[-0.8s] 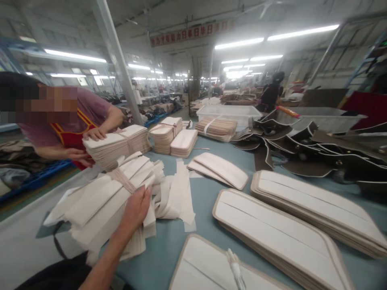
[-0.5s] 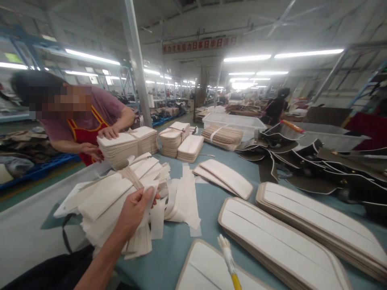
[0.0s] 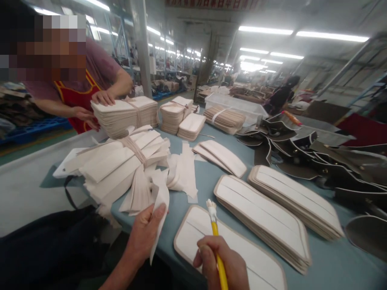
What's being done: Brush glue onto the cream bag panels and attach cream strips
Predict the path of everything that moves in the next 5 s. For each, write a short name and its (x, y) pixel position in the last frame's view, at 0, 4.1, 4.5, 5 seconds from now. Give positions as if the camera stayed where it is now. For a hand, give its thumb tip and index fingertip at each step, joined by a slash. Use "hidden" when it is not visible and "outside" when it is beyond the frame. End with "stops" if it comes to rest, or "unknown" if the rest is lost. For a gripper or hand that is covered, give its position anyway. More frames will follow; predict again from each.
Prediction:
yellow-handled glue brush: (218, 248) (246, 263) (236, 262) (223, 243)
thin cream strip: (159, 211) (215, 252) (219, 268) (212, 259)
thin cream strip: hidden (164, 184) (162, 194) (162, 194)
left hand: (166, 204)/(163, 220) (180, 147)/(176, 135) (179, 235)/(178, 226) (177, 257)/(177, 244)
right hand: (202, 245)/(195, 255) (227, 252)/(225, 261) (222, 256)/(221, 264) (213, 239)/(212, 247)

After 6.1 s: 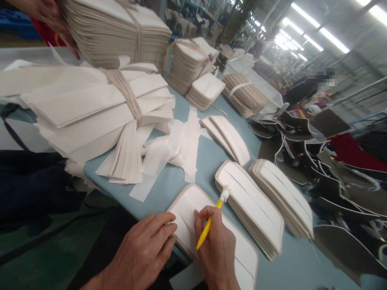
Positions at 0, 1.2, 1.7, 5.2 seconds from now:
yellow-handled glue brush: (213, 218) (211, 211) (210, 211) (287, 287)
thin cream strip: (195, 242) (199, 239) (196, 238) (202, 224)
left hand: (171, 231)/(179, 230) (168, 218)/(184, 211) (167, 214)/(183, 211) (184, 222)/(191, 202)
right hand: (201, 212)/(200, 219) (200, 208)/(200, 209) (206, 210)/(200, 210) (271, 271)/(264, 272)

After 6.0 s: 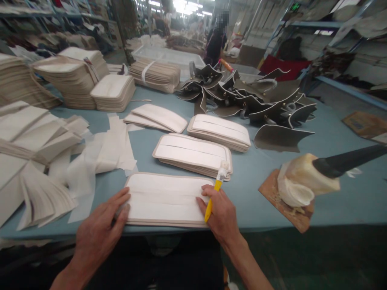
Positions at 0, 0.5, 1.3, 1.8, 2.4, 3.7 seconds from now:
yellow-handled glue brush: (215, 193) (215, 192) (213, 192) (200, 200) (236, 212) (247, 190)
left hand: (127, 210)/(129, 196) (124, 209)/(129, 196) (182, 236)/(178, 198) (180, 232)/(174, 199) (173, 217)/(172, 181) (158, 146)/(150, 146)
right hand: (202, 196)/(203, 197) (204, 197)/(202, 196) (206, 198)/(200, 194) (195, 201)/(191, 201) (207, 220)/(221, 211) (231, 188)/(236, 185)

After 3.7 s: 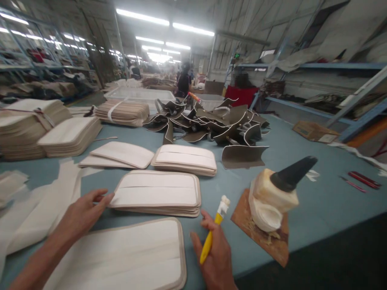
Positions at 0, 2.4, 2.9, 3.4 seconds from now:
yellow-handled glue brush: (214, 230) hidden hidden (119, 267)
cream bag panel: (157, 188) (120, 264) (114, 268) (104, 268)
left hand: (111, 195)/(106, 194) outside/(55, 289) outside outside

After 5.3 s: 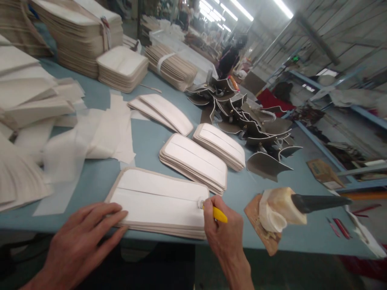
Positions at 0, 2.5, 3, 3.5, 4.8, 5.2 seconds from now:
yellow-handled glue brush: (212, 210) hidden hidden (149, 217) (153, 197) (150, 195)
thin cream strip: (64, 165) (60, 155) (12, 183) (52, 229) (153, 212) (152, 208)
left hand: (117, 227)/(124, 215) (64, 166)/(67, 156) (2, 146)/(13, 157) (36, 207)/(60, 204) (104, 253)/(120, 248) (108, 231)/(119, 228)

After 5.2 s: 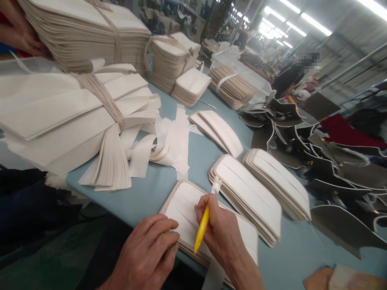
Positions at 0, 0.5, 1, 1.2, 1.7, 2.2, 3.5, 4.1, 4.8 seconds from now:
yellow-handled glue brush: (206, 216) (206, 210) (205, 209) (204, 209) (204, 210) (202, 211) (271, 254) (273, 252) (274, 256)
thin cream strip: (209, 234) (210, 234) (211, 235) (211, 236) (213, 234) (212, 234) (218, 225) stops
left hand: (170, 240)/(180, 242) (171, 240)/(179, 242) (171, 238)/(179, 242) (168, 237)/(177, 240) (175, 226)/(179, 208) (167, 239)/(177, 225) (174, 229)/(189, 206) (173, 224)/(190, 205) (172, 225)/(185, 201)
right hand: (203, 210)/(199, 212) (202, 203)/(200, 205) (200, 204)/(199, 205) (200, 204)/(198, 205) (199, 207)/(197, 206) (199, 208)/(196, 206) (255, 239)/(258, 242) (261, 237)/(263, 242) (266, 242)/(262, 248)

